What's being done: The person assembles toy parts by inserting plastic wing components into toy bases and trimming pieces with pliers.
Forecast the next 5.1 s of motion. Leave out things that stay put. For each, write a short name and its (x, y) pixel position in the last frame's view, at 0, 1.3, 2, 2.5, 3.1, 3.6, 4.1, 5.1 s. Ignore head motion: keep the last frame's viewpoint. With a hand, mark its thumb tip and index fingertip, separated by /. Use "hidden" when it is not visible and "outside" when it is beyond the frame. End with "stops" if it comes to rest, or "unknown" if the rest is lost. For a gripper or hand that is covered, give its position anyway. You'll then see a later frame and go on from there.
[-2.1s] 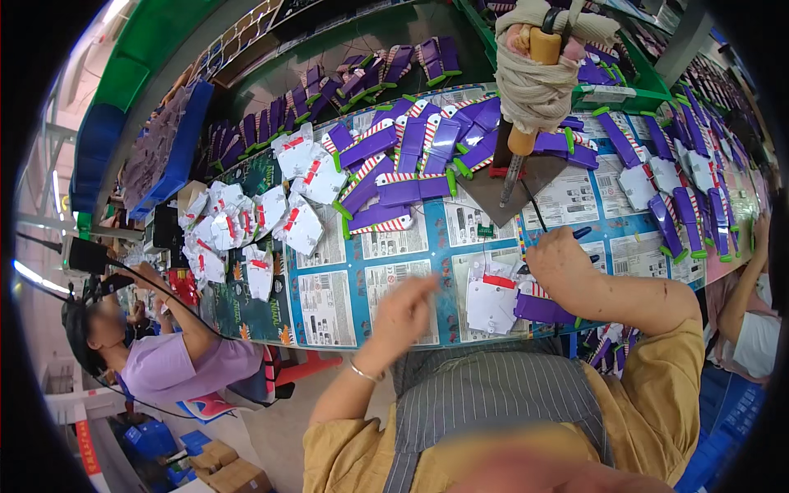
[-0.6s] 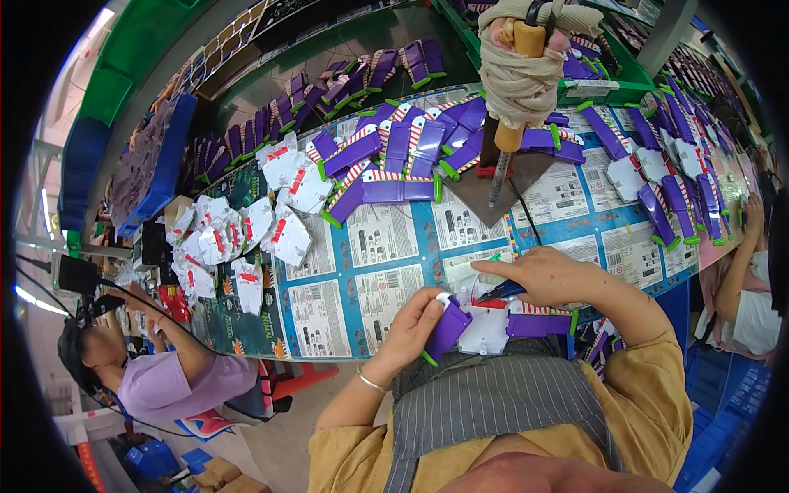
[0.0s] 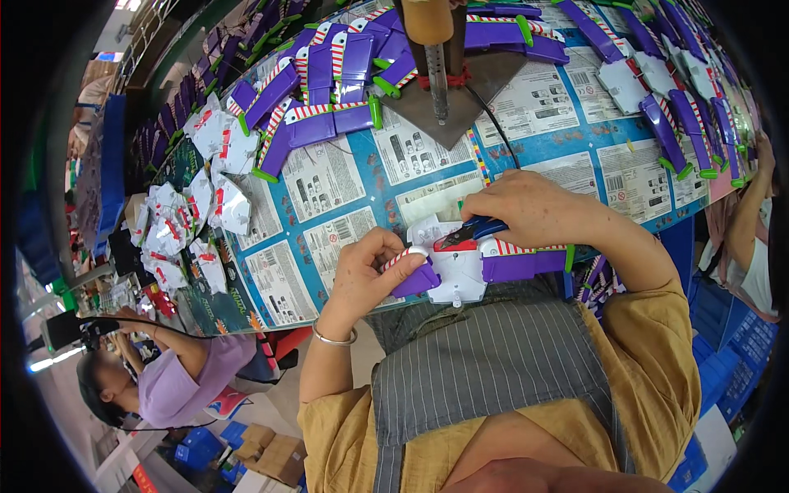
blue-handled pliers: (471, 232) (467, 234) (492, 208) (478, 183) (480, 174) (469, 135) (469, 134) (468, 147)
white toy base with purple wing: (454, 269) (459, 276) (441, 253) (463, 242) (455, 235) (435, 181) (435, 182) (438, 207)
purple striped toy wing: (413, 274) (404, 282) (364, 237) (385, 212) (380, 199) (371, 133) (370, 132) (375, 161)
left hand: (419, 260)/(399, 257) (421, 270)/(397, 263) (400, 258)/(421, 240) (424, 224)/(436, 203) (415, 210)/(426, 193) (376, 153)/(410, 138) (376, 152)/(410, 137) (391, 180)/(421, 164)
right hand: (490, 235)/(471, 214) (490, 235)/(472, 220) (486, 225)/(473, 199) (507, 174)/(498, 157) (510, 172)/(503, 163) (489, 146)/(480, 133) (490, 151)/(480, 134) (498, 170)/(487, 157)

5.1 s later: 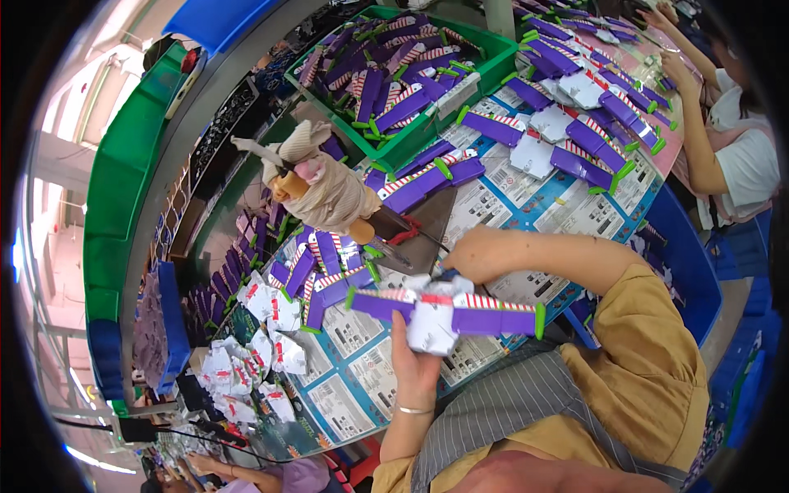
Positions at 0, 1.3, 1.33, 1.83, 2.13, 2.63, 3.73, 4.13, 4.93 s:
blue-handled pliers: (444, 270) (512, 298) (519, 307) (551, 165) (544, 163) (595, 138) (481, 192) (500, 348) (508, 333)
white toy base with purple wing: (433, 320) (482, 343) (487, 341) (506, 172) (504, 180) (567, 171) (525, 190) stops
purple striped toy wing: (381, 303) (418, 350) (423, 349) (476, 127) (466, 139) (516, 142) (478, 161) stops
white toy base with red stripe: (287, 354) (287, 354) (287, 354) (287, 354) (287, 354) (287, 354) (429, 334) (416, 334) (416, 334)
purple striped toy wing: (413, 187) (413, 187) (413, 187) (413, 187) (413, 187) hidden (442, 194) (472, 356) (467, 369)
left hand: (396, 313)/(416, 295) (471, 344)/(452, 317) (476, 343)/(456, 314) (474, 349)/(473, 326) (440, 356)/(438, 338) (332, 353)/(308, 341) (460, 366)/(459, 348) (473, 348)/(465, 324) (452, 361)/(446, 343)
right hand: (470, 277)/(462, 271) (514, 311)/(503, 296) (516, 319)/(504, 303) (543, 172)/(540, 155) (541, 172)/(539, 155) (587, 146)/(584, 135) (484, 207)/(489, 180) (501, 369)/(476, 329) (493, 354)/(471, 346)

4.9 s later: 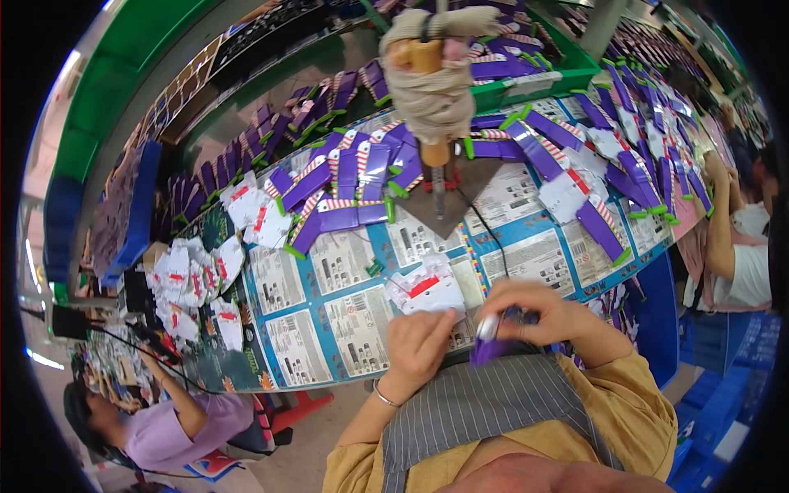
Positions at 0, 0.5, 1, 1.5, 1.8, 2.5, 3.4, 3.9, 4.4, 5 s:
blue-handled pliers: (523, 317) (481, 328) (483, 297) (476, 301) (460, 311) (459, 267) (458, 225) (458, 226) (458, 225) (476, 248)
white toy base with red stripe: (427, 291) (428, 308) (425, 314) (424, 313) (410, 301) (409, 290) (420, 222) (424, 223) (427, 221) (425, 268)
purple striped toy wing: (489, 339) (482, 279) (471, 315) (469, 312) (457, 314) (467, 304) (484, 247) (490, 244) (494, 241) (485, 289)
left hand: (443, 332)/(450, 310) (434, 314)/(404, 278) (431, 321)/(404, 281) (427, 320)/(403, 284) (439, 321)/(423, 295) (433, 311)/(410, 288) (423, 249)/(406, 229) (422, 250)/(409, 231) (425, 250)/(408, 230) (452, 293)/(433, 270)
right hand: (499, 334)/(484, 318) (484, 307)/(476, 303) (475, 311)/(460, 291) (478, 309)/(458, 286) (475, 313)/(452, 285) (490, 263)/(485, 254) (466, 237)/(470, 222) (464, 238)/(470, 224) (464, 237)/(467, 222) (493, 248)/(491, 243)

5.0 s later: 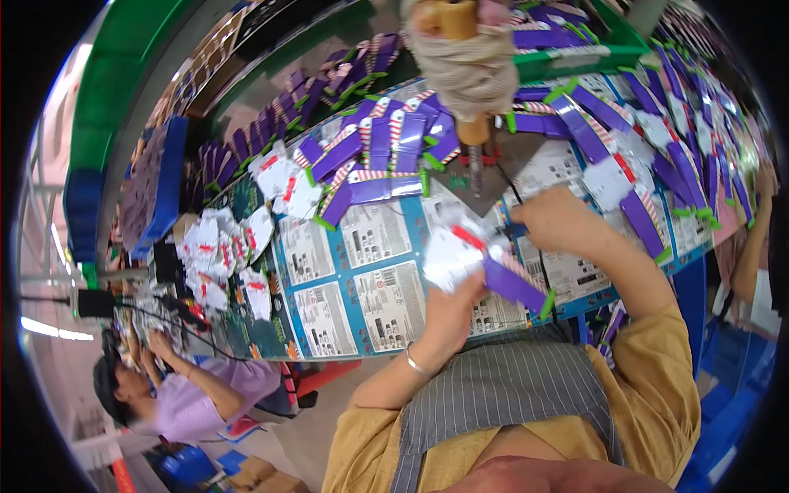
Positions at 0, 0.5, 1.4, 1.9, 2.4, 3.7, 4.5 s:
blue-handled pliers: (512, 229) (533, 258) (511, 267) (510, 269) (507, 277) (498, 282) (496, 283)
white toy base with red stripe: (455, 253) (469, 317) (469, 317) (469, 317) (476, 325) (485, 315) (487, 318)
purple striped toy wing: (517, 282) (527, 327) (527, 327) (527, 327) (537, 326) (539, 311) (543, 312)
purple striped toy wing: (387, 186) (380, 204) (417, 320) (445, 329) (447, 322) (442, 319) (441, 320)
left hand: (483, 276)/(465, 249) (416, 223)/(410, 191) (406, 314)/(400, 295) (444, 304)/(451, 302) (460, 312)/(447, 306) (452, 313)/(439, 305) (452, 312)/(437, 302)
right hand: (529, 230)/(528, 225) (555, 257)/(544, 244) (519, 280)/(510, 263) (520, 280)/(510, 266) (518, 287)/(506, 272) (514, 288)/(501, 272) (511, 290)/(501, 273)

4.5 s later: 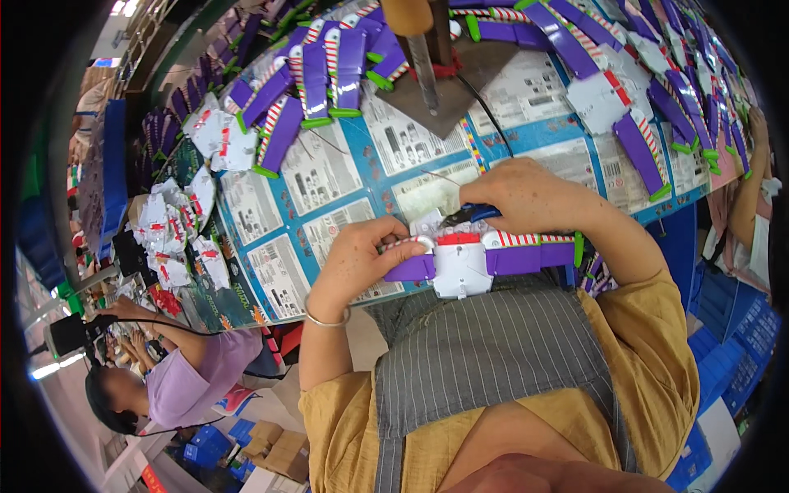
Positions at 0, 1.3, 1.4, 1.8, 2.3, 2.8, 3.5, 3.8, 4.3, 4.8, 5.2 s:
blue-handled pliers: (471, 214) (465, 184) (466, 185) (466, 187) (465, 137) (463, 127) (465, 130) (463, 128) (484, 184) (493, 183) (488, 224)
white toy base with red stripe: (460, 261) (458, 242) (459, 243) (459, 239) (434, 184) (434, 160) (432, 163) (431, 164) (458, 241) (477, 239) (465, 272)
purple striped toy wing: (531, 254) (518, 262) (518, 263) (518, 260) (515, 224) (515, 207) (512, 210) (511, 211) (530, 270) (544, 263) (532, 297)
purple striped toy wing: (408, 261) (384, 210) (385, 211) (382, 206) (370, 140) (367, 116) (366, 116) (365, 116) (403, 192) (416, 197) (388, 233)
left hand: (422, 250)/(404, 239) (422, 220)/(433, 203) (424, 223)/(432, 206) (425, 218)/(432, 201) (383, 155)/(410, 143) (374, 134)/(408, 121) unknown
right hand: (488, 222)/(476, 203) (501, 175)/(496, 162) (508, 180)/(498, 170) (513, 182)/(503, 174) (496, 141)/(485, 128) (496, 139)/(482, 129) (495, 143)/(480, 130) (493, 142)/(480, 128) (509, 190)/(503, 178) (524, 191)/(515, 179) (519, 223)/(512, 215)

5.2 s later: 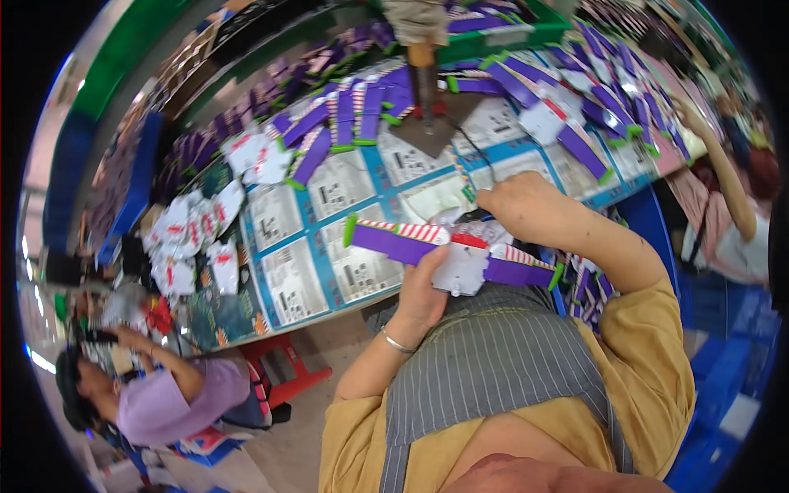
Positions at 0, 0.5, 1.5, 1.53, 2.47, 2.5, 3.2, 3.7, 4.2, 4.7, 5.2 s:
blue-handled pliers: (478, 214) (545, 165) (624, 106) (624, 105) hidden hidden (557, 110) (522, 189) (499, 198) (455, 224) (470, 199)
white toy base with red stripe: (464, 261) (471, 270) (582, 104) (582, 105) (569, 111) stops
purple striped toy wing: (523, 269) (527, 285) (607, 146) (607, 146) (602, 144) stops
purple striped toy wing: (396, 240) (406, 247) (565, 64) (564, 63) (544, 74) stops
white toy base with red stripe: (269, 164) (269, 164) (269, 164) (269, 164) (251, 185) (259, 187) (386, 193) (385, 197) (385, 197) (396, 204) (413, 212)
purple striped toy wing: (475, 84) (475, 84) (475, 84) (475, 84) (482, 92) (483, 92) (520, 100) (486, 179) (465, 213) (449, 182) (453, 205)
left hand: (440, 248)/(446, 236) (449, 254)/(453, 244) (254, 351)/outside (218, 323)/(181, 49) (275, 190)/(256, 178) (277, 199)/(255, 185) (417, 221)/(420, 200) (467, 214)/(460, 189) (437, 237)/(444, 238) (383, 206)/(356, 184) (411, 209)/(395, 185)
right hand: (502, 211)/(496, 205) (512, 226)/(510, 220) (610, 105)/(607, 102) (610, 106)/(608, 103) (491, 119)/(474, 95) (492, 119)/(475, 94) (535, 98)/(533, 100) (506, 184)/(501, 192) (485, 226)/(472, 208) (466, 213)/(452, 204) (467, 214)/(450, 191)

